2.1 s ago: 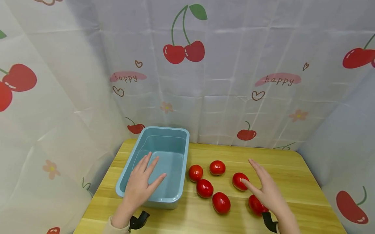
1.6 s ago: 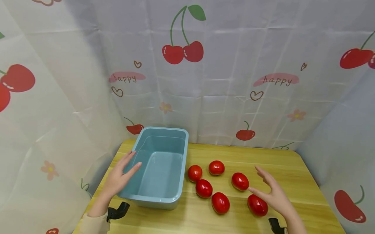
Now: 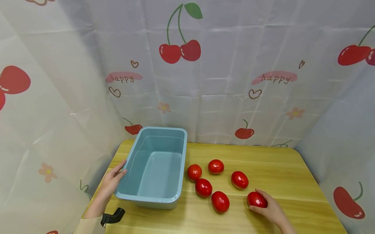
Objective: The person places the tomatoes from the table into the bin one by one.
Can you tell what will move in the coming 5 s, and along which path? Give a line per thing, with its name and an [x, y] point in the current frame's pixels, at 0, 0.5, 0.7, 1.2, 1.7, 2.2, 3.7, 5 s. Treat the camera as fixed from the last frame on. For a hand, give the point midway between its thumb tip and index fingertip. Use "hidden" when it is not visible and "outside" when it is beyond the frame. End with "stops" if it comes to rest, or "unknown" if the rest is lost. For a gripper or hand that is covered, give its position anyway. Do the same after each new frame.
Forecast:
red tomato with yellow top: [257, 201] [255, 192] [254, 188] [245, 178] [233, 168] [217, 159] [182, 159] [151, 179]
right hand: [254, 197] [252, 189] [250, 185] [243, 174] [231, 165] [216, 157] [180, 158] [175, 162]

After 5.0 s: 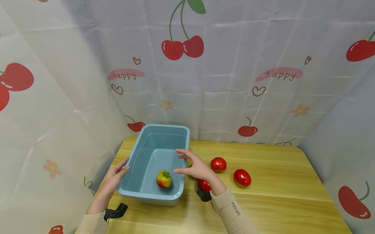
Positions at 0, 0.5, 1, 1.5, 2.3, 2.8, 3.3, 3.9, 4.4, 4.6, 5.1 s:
right hand: [177, 160] [180, 160] [184, 158] [191, 156] [207, 155] [218, 156] [230, 157] [237, 160] [240, 162] [241, 163] [240, 167]

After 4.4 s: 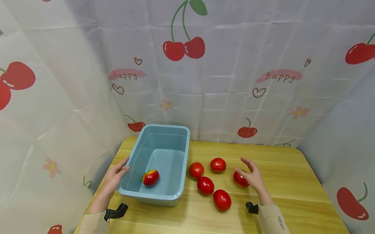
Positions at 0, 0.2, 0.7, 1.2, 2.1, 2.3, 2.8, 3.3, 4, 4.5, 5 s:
red tomato with yellow top: [241, 179] [241, 179] [241, 179] [241, 178] [240, 178] [240, 178] [240, 179] [239, 177] [231, 166] [220, 160] [207, 156]
right hand: [240, 163] [240, 164] [240, 167] [239, 171] [240, 175] unknown

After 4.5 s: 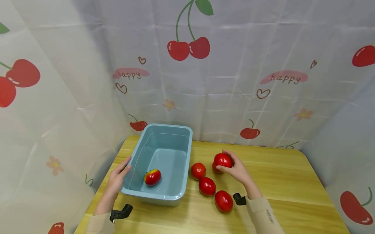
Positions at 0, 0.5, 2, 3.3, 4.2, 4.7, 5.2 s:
red tomato with yellow top: [223, 161] [210, 157] [182, 157] [163, 191] stops
right hand: [222, 158] [208, 154] [181, 154] [182, 154] [199, 150] [207, 149] [212, 150]

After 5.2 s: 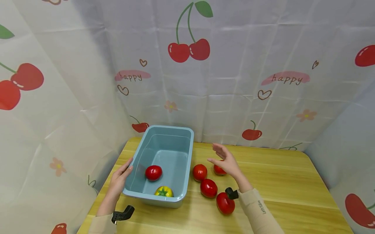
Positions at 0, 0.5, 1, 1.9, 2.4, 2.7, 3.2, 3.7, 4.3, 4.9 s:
red tomato with green stem: [220, 170] [220, 170] [220, 170] [220, 170] [222, 165] [224, 164] [225, 167] [225, 165] [221, 160] [216, 156]
right hand: [213, 152] [216, 152] [216, 155] [218, 159] [221, 160] [224, 162] [224, 164] [224, 162] [219, 157] [215, 154]

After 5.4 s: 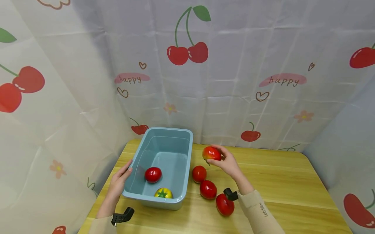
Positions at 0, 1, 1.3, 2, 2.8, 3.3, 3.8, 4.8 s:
red tomato with green stem: [212, 155] [193, 153] [189, 155] [184, 158] [173, 172] [177, 156] stops
right hand: [211, 153] [192, 152] [187, 153] [182, 157] [180, 160] [181, 160] [184, 159] [194, 157]

